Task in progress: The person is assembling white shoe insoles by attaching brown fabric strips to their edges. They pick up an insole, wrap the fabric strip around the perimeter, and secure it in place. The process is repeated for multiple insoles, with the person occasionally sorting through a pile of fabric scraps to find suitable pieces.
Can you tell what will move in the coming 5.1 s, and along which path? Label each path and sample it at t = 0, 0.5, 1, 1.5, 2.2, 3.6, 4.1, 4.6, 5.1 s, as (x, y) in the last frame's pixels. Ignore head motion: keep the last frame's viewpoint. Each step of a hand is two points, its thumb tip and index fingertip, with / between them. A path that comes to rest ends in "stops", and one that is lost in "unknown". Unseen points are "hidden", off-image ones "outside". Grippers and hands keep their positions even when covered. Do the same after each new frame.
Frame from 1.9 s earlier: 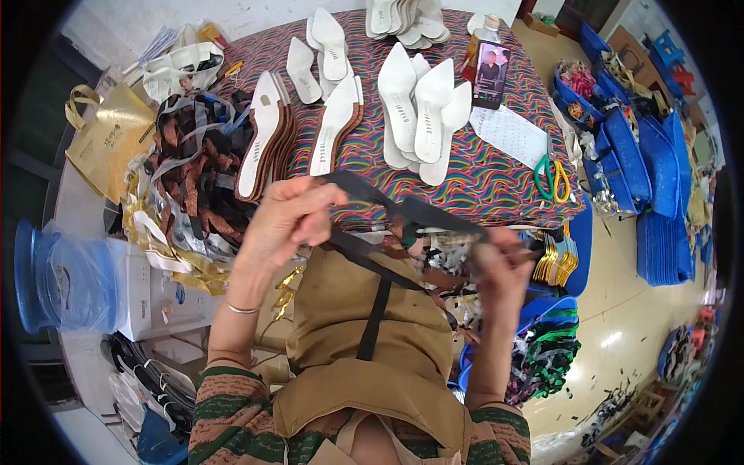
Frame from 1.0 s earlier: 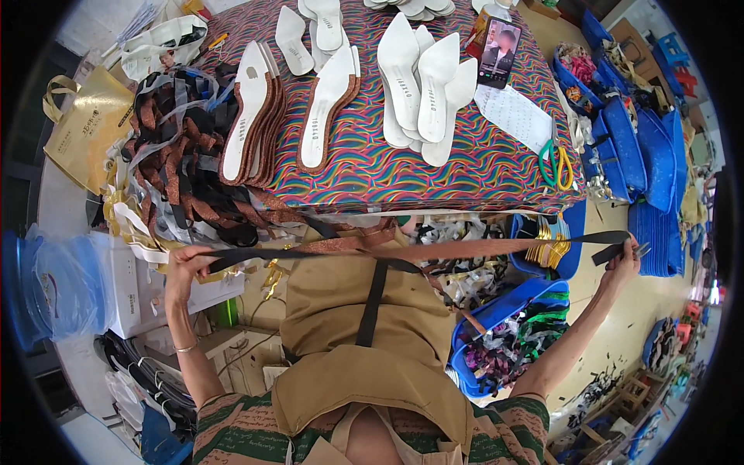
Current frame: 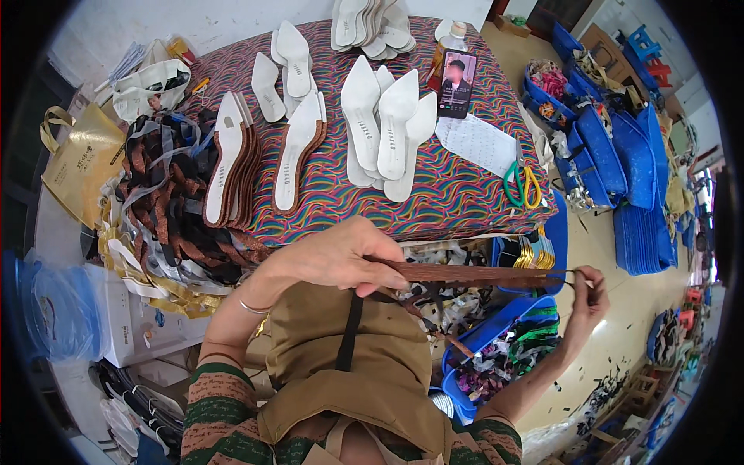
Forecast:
brown fabric strip with black backing: (477, 276) (472, 274) (415, 231) (430, 242) (438, 241) (420, 234) (422, 235) (416, 228) (421, 212)
small metal thread snips: hidden hidden hidden (467, 262) (480, 236) hidden hidden hidden (446, 242)
left hand: (400, 287)/(391, 289) (357, 251)/(360, 259) (417, 215)/(436, 212) (399, 236)/(401, 220) (419, 251)/(426, 224) (411, 248)/(413, 247) (409, 249)/(410, 244) (423, 235)/(425, 233) (419, 213)/(422, 205)
right hand: (579, 276)/(578, 273) (601, 299)/(601, 297) (430, 263)/(436, 251) (434, 251)/(433, 242) (457, 234)/(457, 248) (434, 259)/(430, 227) (431, 237)/(435, 227) (432, 222)/(431, 223) (411, 236)/(420, 221)

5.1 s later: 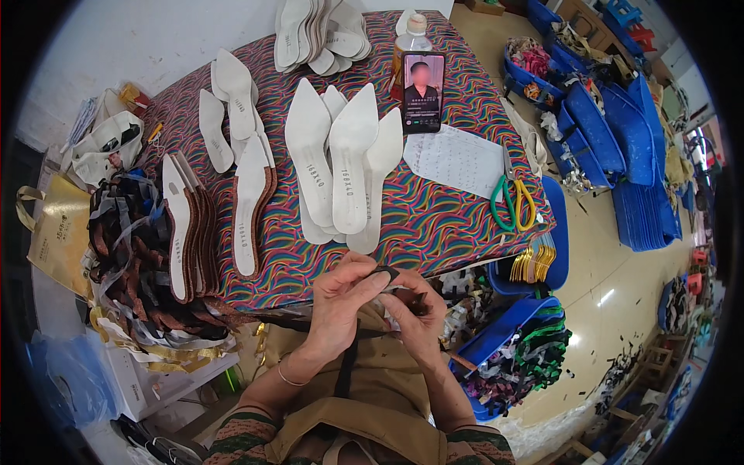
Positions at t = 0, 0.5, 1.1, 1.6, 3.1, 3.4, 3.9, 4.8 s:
brown fabric strip with black backing: (387, 274) (394, 280) (391, 233) (374, 229) (389, 246) (399, 269) (393, 276) (388, 265)
white pointed insole: (351, 158) (351, 158) (354, 156) (332, 169) (328, 247) (351, 282) (346, 286) (353, 286)
small metal thread snips: (420, 302) (419, 295) (396, 225) (380, 178) (423, 216) (438, 258) (424, 277) (429, 261)
left hand: (382, 279)/(385, 270) (386, 277)/(383, 272) (365, 153)/(332, 110) (340, 165)/(312, 130) (335, 233)/(342, 225) (363, 279)/(365, 260) (357, 280)/(359, 261) (363, 279)/(365, 260)
right hand: (379, 299)/(388, 282) (387, 292)/(393, 296) (394, 187)/(389, 195) (365, 175)/(362, 186) (392, 210)/(387, 205) (403, 248)/(401, 242) (391, 263)/(393, 250) (391, 260)/(392, 256)

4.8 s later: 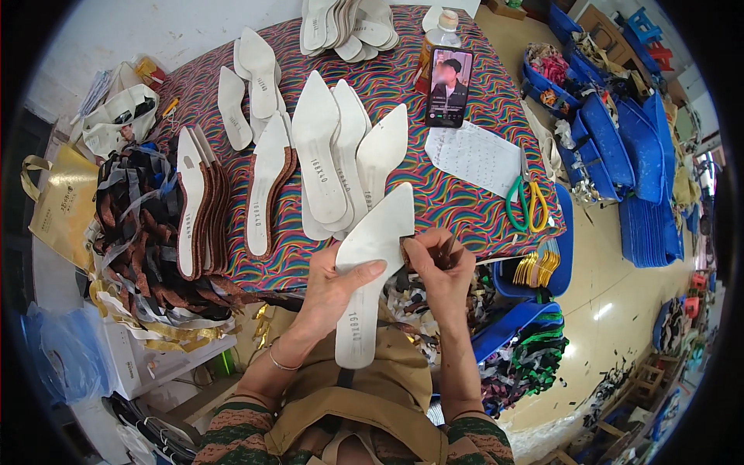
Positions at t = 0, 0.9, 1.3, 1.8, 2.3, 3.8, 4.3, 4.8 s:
brown fabric strip with black backing: (407, 253) (401, 264) (409, 242) (394, 244) (406, 266) (375, 275) (392, 283) (397, 269)
white pointed insole: (367, 273) (374, 258) (384, 239) (365, 231) (381, 250) (319, 209) (307, 222) (329, 240)
left hand: (382, 266)/(383, 247) (387, 252)/(389, 228) (382, 259)/(394, 245) (367, 246)/(384, 250) (396, 282)/(401, 257) (342, 216)/(354, 199) (324, 211)/(340, 216) (375, 339)/(384, 313)
right hand: (410, 249)/(411, 245) (392, 294)/(399, 303) (402, 260)/(405, 274) (393, 293)/(396, 279) (411, 255)/(408, 257) (396, 310)/(395, 291) (385, 304)/(385, 301) (418, 293)/(418, 289)

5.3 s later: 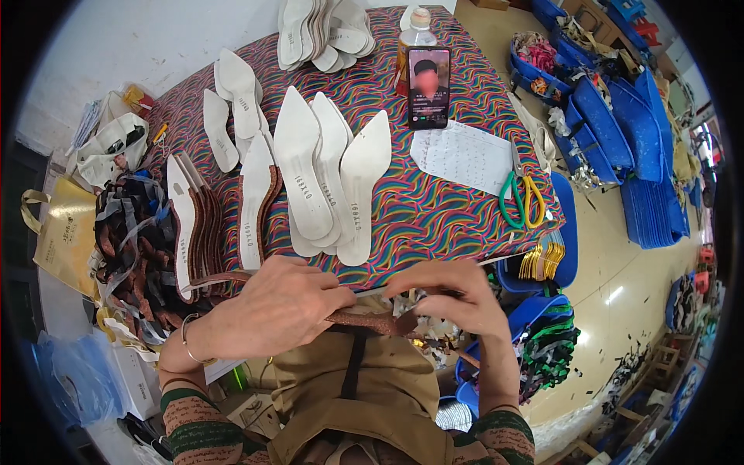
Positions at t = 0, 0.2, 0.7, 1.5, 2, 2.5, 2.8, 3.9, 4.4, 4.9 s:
brown fabric strip with black backing: (378, 322) (378, 312) (383, 291) (372, 289) (391, 312) (461, 247) (509, 136) (393, 199) (462, 180) (496, 182)
white pointed insole: (291, 296) (290, 296) (346, 315) (348, 296) (311, 258) (212, 260) (229, 261) (294, 299) (296, 298) (297, 307)
small metal thread snips: hidden hidden (454, 313) (427, 307) hidden hidden hidden hidden hidden hidden
left hand: (334, 328)/(345, 302) (318, 319)/(331, 292) (369, 292)/(385, 275) (370, 296)/(384, 278) (332, 236)/(342, 229) (201, 225)/(208, 223) (212, 224)/(223, 226) (266, 255)/(278, 260) (268, 255)/(283, 268) (293, 274)/(299, 254)
right hand: (408, 311)/(399, 288) (405, 319)/(402, 315) (402, 312)/(408, 305) (377, 302)/(379, 288) (397, 333)/(392, 320) (609, 220)/(609, 241) (621, 79)/(620, 97) (350, 313)/(343, 296) (342, 298)/(335, 295) (333, 308)/(340, 305)

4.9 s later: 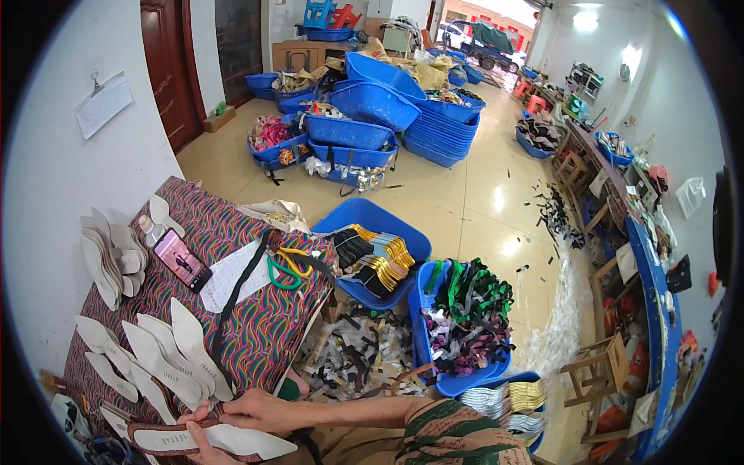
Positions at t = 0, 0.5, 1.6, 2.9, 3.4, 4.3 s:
brown fabric strip with black backing: (238, 285) (246, 282) (253, 278) (225, 303) (215, 324) (214, 314)
white pointed insole: (213, 438) (214, 432) (264, 428) (269, 430) (260, 436) (154, 394)
left hand: (188, 419)/(190, 410) (204, 410)/(202, 400) (298, 443)/(291, 425) (287, 421)/(292, 418) (278, 431)/(284, 424) (180, 415)/(151, 412)
right hand: (228, 425)/(235, 422) (227, 421)/(250, 419) (244, 394)/(266, 394) (228, 372)/(233, 380) (229, 376)/(232, 380) (235, 357)/(222, 354)

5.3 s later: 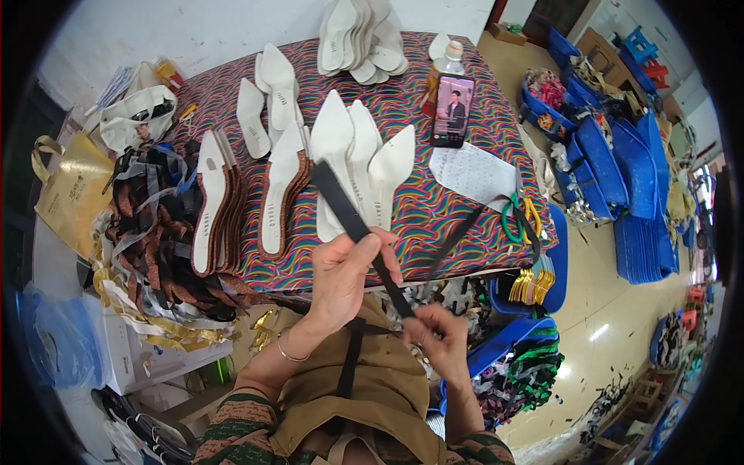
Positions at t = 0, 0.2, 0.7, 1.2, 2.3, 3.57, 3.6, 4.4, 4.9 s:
brown fabric strip with black backing: (378, 262) (387, 278) (396, 189) (386, 206) (383, 119) (399, 254) (399, 254) (403, 265) (400, 251)
white pointed insole: (332, 145) (332, 145) (342, 162) (347, 170) (356, 152) (354, 276) (355, 277) (359, 286) (366, 270)
small metal thread snips: hidden hidden (418, 183) (399, 120) hidden (434, 284) (433, 283) (431, 277) (429, 273)
left hand: (373, 239)/(395, 242) (396, 265)/(409, 277) (340, 144)/(321, 124) (360, 127)/(342, 109) (337, 84)/(338, 88) (361, 248)/(379, 238) (361, 250)/(376, 237) (375, 269)/(376, 255) (383, 249)/(385, 233)
right hand: (407, 327)/(408, 319) (411, 296)/(408, 282) (395, 175)/(385, 181) (384, 124)/(380, 129) (387, 124)/(380, 129) (407, 273)/(406, 257) (405, 274)/(404, 257) (412, 272)/(406, 265) (400, 259)/(396, 251)

